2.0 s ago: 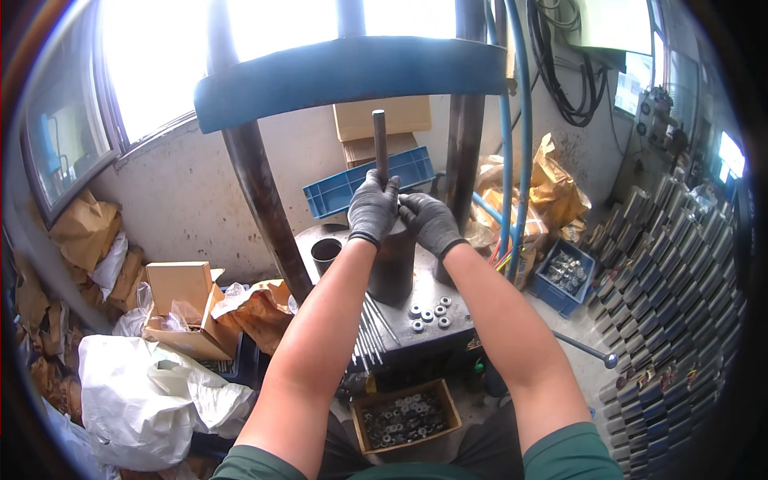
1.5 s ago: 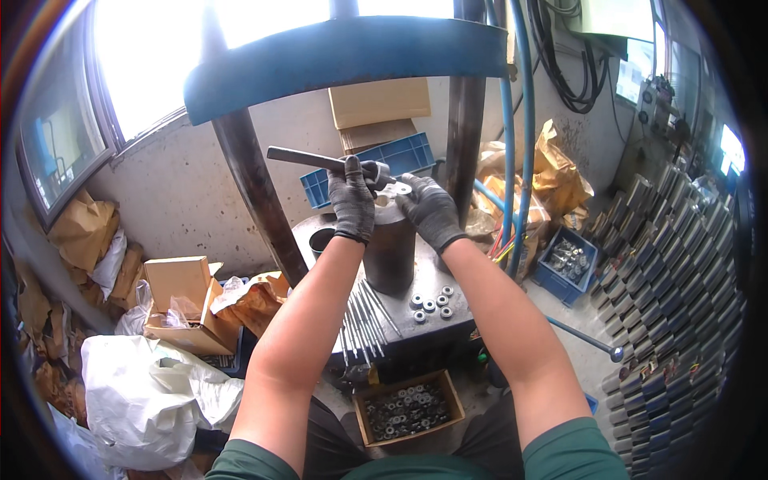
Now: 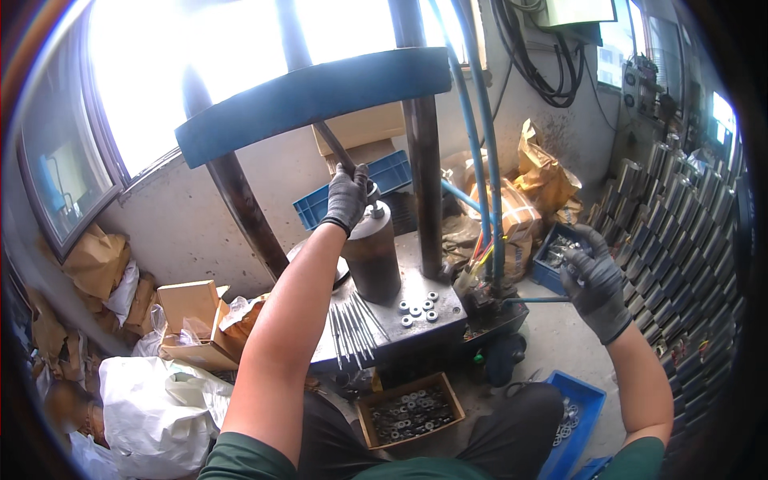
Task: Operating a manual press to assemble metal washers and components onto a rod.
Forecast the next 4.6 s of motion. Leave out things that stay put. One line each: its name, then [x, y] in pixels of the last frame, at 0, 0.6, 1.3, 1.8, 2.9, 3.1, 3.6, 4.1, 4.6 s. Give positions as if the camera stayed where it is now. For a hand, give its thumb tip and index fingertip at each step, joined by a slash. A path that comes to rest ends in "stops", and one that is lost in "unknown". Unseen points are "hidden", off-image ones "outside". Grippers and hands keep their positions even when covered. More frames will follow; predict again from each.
blue press lever with ball knob: [546, 300] [534, 273] [540, 316] [544, 334] [539, 326] [541, 290] [546, 311] [538, 318] [543, 335]
dark steel pressing sleeve: [336, 149] [364, 131] [356, 132] [358, 132] [362, 130] [362, 129] [363, 128] [357, 132] [358, 132]
left hand: [364, 164]/[361, 169] [380, 155]/[373, 162] stops
right hand: [566, 276]/[568, 253] [539, 198]/[552, 209] [571, 332]/[565, 322] [565, 387]/[566, 380] [569, 355]/[565, 344] [568, 242]/[568, 210] [583, 298]/[579, 280] [569, 345]/[562, 334] [563, 387]/[564, 381]

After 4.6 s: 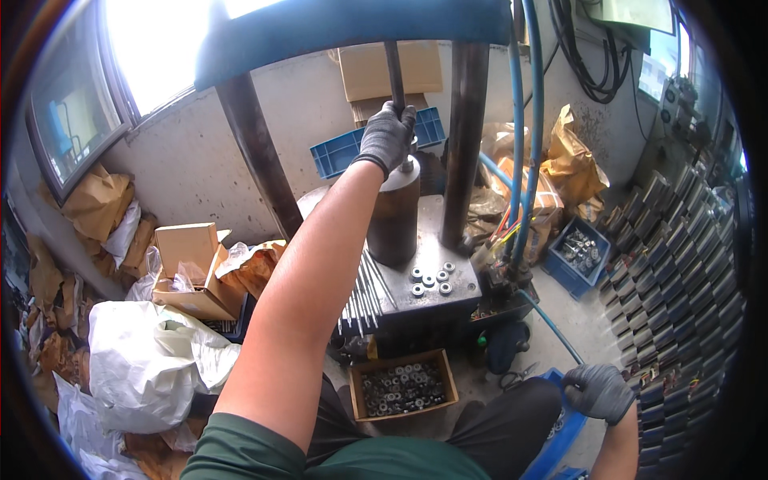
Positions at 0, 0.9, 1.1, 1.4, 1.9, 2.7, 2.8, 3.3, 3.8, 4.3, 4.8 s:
blue press lever with ball knob: [557, 331] [556, 328] [557, 327] [558, 327] [556, 324] [562, 259] [562, 263] [566, 298] [572, 318] stops
dark steel pressing sleeve: [395, 77] [396, 75] [396, 76] [396, 77] [396, 77] [394, 79] [397, 79] [386, 247] [402, 291] stops
steel rod with fitted rotor and washers: [406, 152] [406, 151] [406, 151] [407, 153] [406, 152] [405, 151] [408, 147] [425, 328] [431, 345] [420, 369] [465, 346]
left hand: [414, 108]/[405, 115] [410, 107]/[401, 114] [411, 108]/[401, 114] [412, 109]/[403, 115] [413, 108]/[403, 115] [411, 109]/[403, 115] [413, 112]/[407, 115] [410, 282]/[426, 292] [422, 316]/[430, 325] [432, 349]/[435, 359] [407, 352]/[421, 337]
right hand: [567, 391]/[568, 384] [573, 383]/[571, 375] [573, 385]/[570, 378] [573, 385]/[571, 378] [577, 374]/[574, 364] [589, 190]/[589, 184] [591, 197]/[590, 190] [600, 282]/[601, 268] [477, 356]/[478, 339] [444, 353]/[420, 359] [487, 334]/[458, 347]

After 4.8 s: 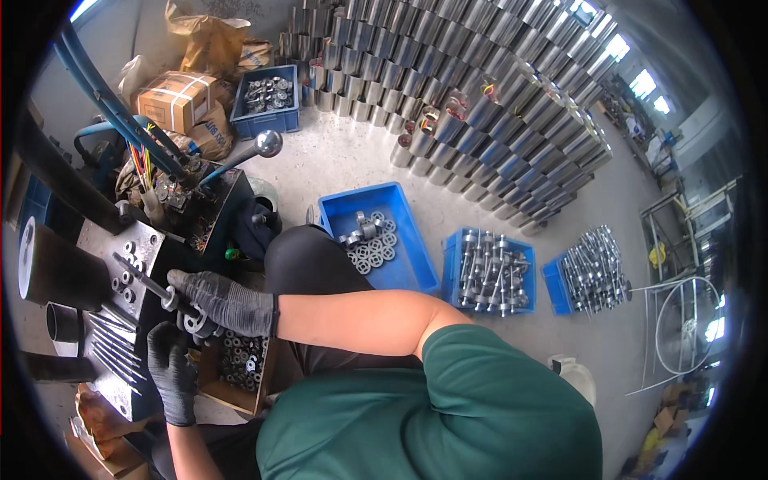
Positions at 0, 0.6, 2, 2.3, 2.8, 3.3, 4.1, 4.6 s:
steel rod with fitted rotor and washers: [174, 302] [466, 248] hidden hidden hidden hidden hidden hidden
slim steel rod: hidden hidden hidden [115, 318] [115, 318] [117, 317] [99, 311] [130, 271]
small thick metal washer: [139, 270] [139, 270] [139, 270] [139, 270] [139, 270] [152, 261] [132, 249] [123, 241]
left hand: [178, 347]/[170, 326] [214, 365]/[211, 349] [235, 359]/[227, 346] [179, 340]/[172, 328] [149, 332]/[130, 321] [152, 332]/[141, 324] [104, 309]/[100, 306] [149, 309]/[142, 299]
right hand: [175, 272]/[174, 309] [453, 240]/[451, 237] [489, 230]/[490, 228] [337, 207]/[331, 200] [149, 272]/[143, 264] [160, 266]/[161, 257] [138, 233]/[133, 231] [129, 239]/[124, 225]

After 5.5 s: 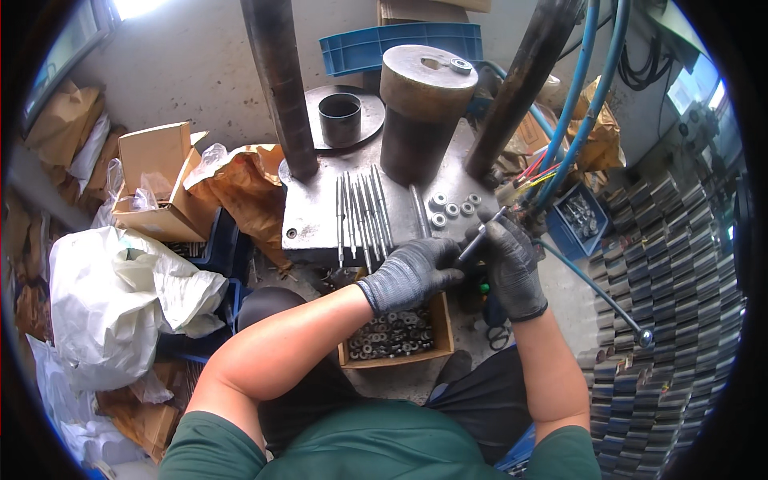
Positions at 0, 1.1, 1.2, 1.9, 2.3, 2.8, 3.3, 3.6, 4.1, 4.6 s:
slim steel rod: [480, 236] [523, 263] [529, 270] [528, 411] [525, 410] [524, 403] [517, 406] [524, 390] [526, 389] [520, 406]
small thick metal washer: [491, 223] [523, 270] [529, 276] hidden hidden hidden hidden hidden hidden hidden
round metal rotor: hidden hidden hidden hidden hidden hidden hidden [517, 396] [508, 406] [499, 424]
left hand: [457, 277]/[453, 262] [341, 187]/[327, 177] [340, 186]/[328, 177] [313, 171]/[312, 164] [315, 174]/[314, 163] [315, 174]/[311, 163] [310, 175]/[309, 166] [311, 176]/[309, 167] [314, 177]/[311, 167] [317, 179]/[316, 169]
right hand: [495, 222]/[477, 215] [516, 279]/[520, 281] [520, 287]/[525, 289] [527, 400]/[520, 401] [525, 401]/[521, 401] [516, 398]/[520, 399] [508, 396]/[514, 398] [516, 393]/[517, 398] [502, 400]/[503, 400] [501, 413]/[495, 415]

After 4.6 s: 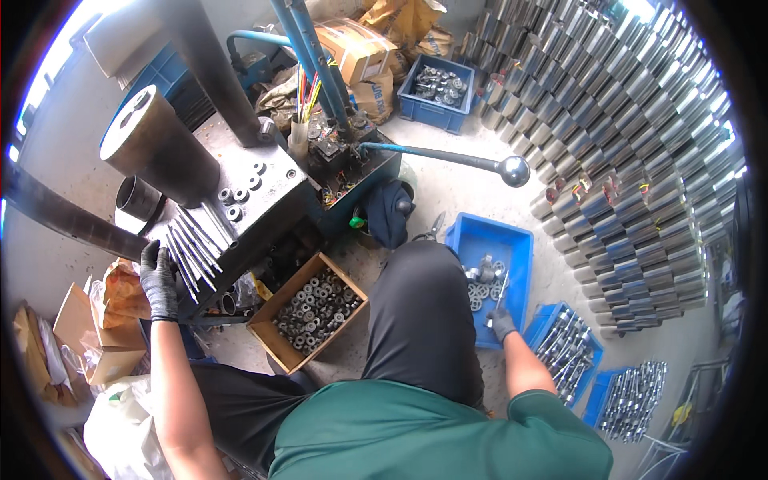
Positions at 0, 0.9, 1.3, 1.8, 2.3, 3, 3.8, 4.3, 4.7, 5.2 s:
blue press lever with ball knob: [442, 155] [442, 155] [440, 145] [420, 144] [408, 147] [406, 150] [429, 180] [429, 177] [427, 168] [420, 157]
dark steel pressing sleeve: [218, 223] [218, 223] [218, 223] [219, 222] [143, 197] [106, 50] [108, 43] [111, 38] stops
slim steel rod: [502, 293] [270, 248] [288, 249] [268, 242] [201, 236] [124, 93] [122, 85] stops
small thick metal washer: hidden [281, 258] [296, 257] [261, 235] [190, 228] [118, 82] [119, 76] stops
round metal rotor: [496, 320] [320, 295] [333, 288] [301, 264] [214, 248] [136, 112] [134, 110] hidden hidden hidden
left hand: [163, 248]/[159, 241] [308, 268]/[311, 263] [324, 267]/[325, 267] [276, 239]/[285, 243] [200, 228]/[202, 212] [135, 88]/[135, 92] [128, 82]/[130, 85] [130, 79]/[131, 82] stops
right hand: [488, 310]/[485, 315] [348, 221]/[384, 220] [457, 121]/[460, 114] [448, 156]/[449, 123] [427, 155]/[434, 124] [434, 157]/[450, 155] [464, 258]/[475, 248] [470, 248]/[467, 242] [475, 232]/[468, 224] [469, 185]/[461, 172]

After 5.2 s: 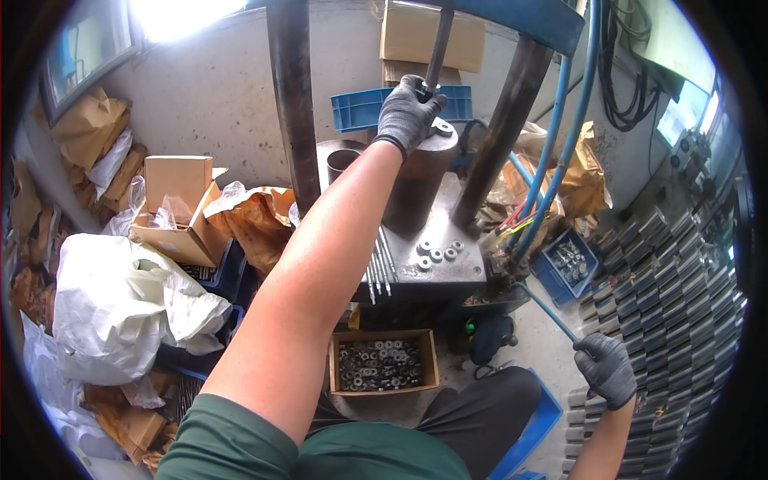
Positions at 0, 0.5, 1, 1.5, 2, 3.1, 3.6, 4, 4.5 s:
blue press lever with ball knob: [554, 317] [571, 264] [549, 331] [552, 325] [552, 327] [553, 326] [577, 281] [570, 259] [573, 258]
left hand: [442, 99]/[426, 90] [432, 89]/[421, 80] [437, 92]/[427, 77] [425, 86]/[430, 80] [423, 87]/[427, 81] [422, 92]/[428, 93] [421, 94]/[427, 92] [398, 83]/[403, 76] [427, 139]/[433, 122]
right hand: [583, 351]/[582, 342] [625, 198]/[627, 186] [556, 397]/[554, 386] [564, 382]/[564, 375] [565, 383]/[563, 373] [566, 380]/[562, 370] [623, 232]/[625, 224] [609, 178]/[611, 182] [612, 190]/[611, 180]

